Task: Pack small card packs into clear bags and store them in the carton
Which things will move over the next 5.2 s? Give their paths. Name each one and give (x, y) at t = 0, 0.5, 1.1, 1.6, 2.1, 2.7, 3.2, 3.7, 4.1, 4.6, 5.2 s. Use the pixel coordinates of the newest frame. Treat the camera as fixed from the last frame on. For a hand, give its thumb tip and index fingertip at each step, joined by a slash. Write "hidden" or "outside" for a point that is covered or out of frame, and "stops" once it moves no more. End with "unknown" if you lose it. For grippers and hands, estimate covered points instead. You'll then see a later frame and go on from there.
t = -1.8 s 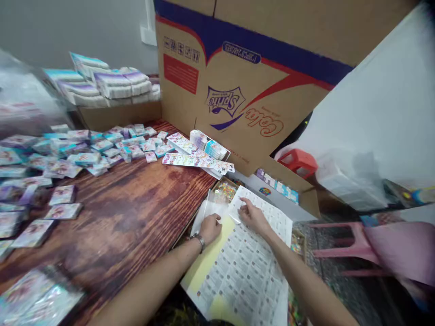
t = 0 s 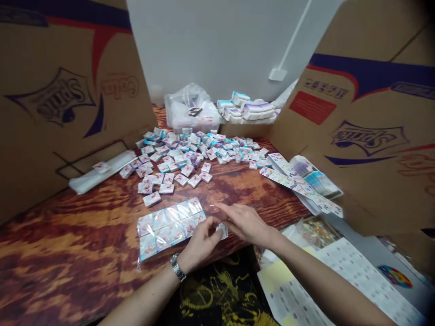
clear bag filled with card packs: (171, 227) (171, 227) (169, 223) (168, 222) (170, 221) (166, 218) (166, 218) (166, 218) (167, 218) (167, 219) (173, 222)
small white sticker label: (222, 230) (183, 223) (169, 224) (173, 222) (174, 220) (172, 214) (172, 216) (173, 218) (173, 217) (173, 219) (178, 215)
left hand: (225, 231)/(224, 229) (151, 245)/(153, 237) (162, 251)/(168, 237) (173, 246)/(175, 227) (171, 245)/(175, 228) (166, 221)/(168, 217) (167, 219)/(171, 215) (166, 220)/(170, 220) (166, 220)/(169, 221) (167, 221)/(170, 222) (176, 233)/(180, 219)
right hand: (225, 220)/(214, 204) (195, 215)/(195, 199) (182, 220)/(185, 204) (183, 220)/(185, 203) (183, 222)/(181, 204) (175, 216)/(176, 210) (174, 220)/(173, 217) (173, 221)/(173, 218) (180, 213)/(178, 215) (179, 217)/(177, 220) (185, 210)/(183, 214)

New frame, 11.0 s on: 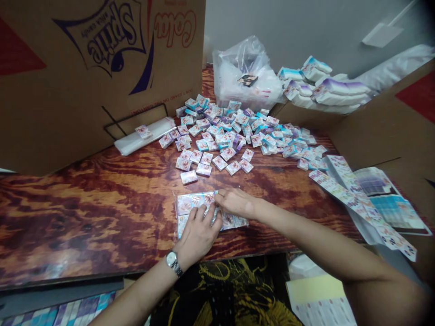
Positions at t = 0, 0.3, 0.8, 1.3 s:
left hand: (214, 226)/(220, 214) (217, 226)/(220, 213) (209, 220)/(212, 208) (208, 200)/(205, 191)
right hand: (221, 202)/(218, 200) (224, 214)/(216, 205) (234, 211)/(231, 196) (219, 221)/(215, 205)

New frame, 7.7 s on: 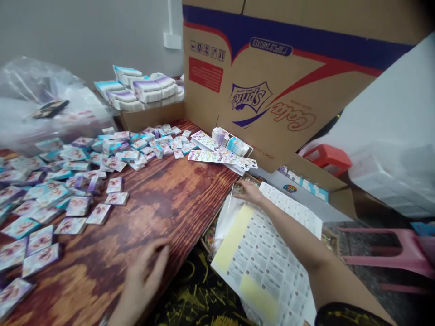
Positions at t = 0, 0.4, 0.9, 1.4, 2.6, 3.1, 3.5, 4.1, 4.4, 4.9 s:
empty clear plastic bag: hidden (230, 209) (222, 198) (207, 194) (138, 233) (132, 256) (129, 260) (124, 263) (102, 293) (93, 303)
left hand: (168, 253)/(168, 244) (227, 229)/(225, 220) (227, 211)/(220, 218) (202, 206)/(191, 196) (88, 261)/(92, 260) (108, 282)/(79, 261) (102, 295)/(113, 273) (93, 309)/(98, 279) outside/(47, 312) outside
right hand: (235, 195)/(236, 186) (234, 195)/(235, 192) (239, 182)/(235, 174) (218, 192)/(224, 193) (128, 258)/(114, 248) (125, 241)/(121, 243) (126, 247)/(122, 247) (129, 260)/(114, 233) outside (117, 205)/(108, 193)

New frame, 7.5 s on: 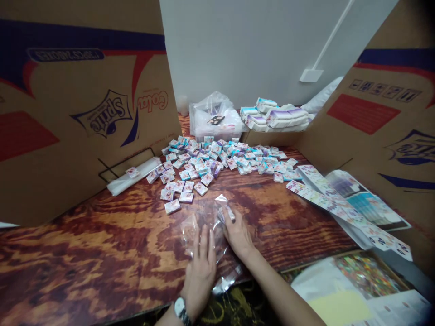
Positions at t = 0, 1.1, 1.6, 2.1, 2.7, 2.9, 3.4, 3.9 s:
empty clear plastic bag: (213, 244) hidden (215, 234) (215, 235) (216, 235) stops
blue-edged card pack: hidden (234, 164) (248, 196) stops
bunch of blue-edged card packs: hidden hidden (241, 183) (243, 183) (258, 195) (259, 195) (261, 196) (269, 206)
right hand: (227, 225)/(222, 210) (231, 171)/(233, 162) (249, 195)/(247, 184) (245, 188)/(242, 179) (256, 201)/(258, 190) (259, 202)/(259, 191) (261, 204)/(260, 193) (268, 223)/(270, 204)

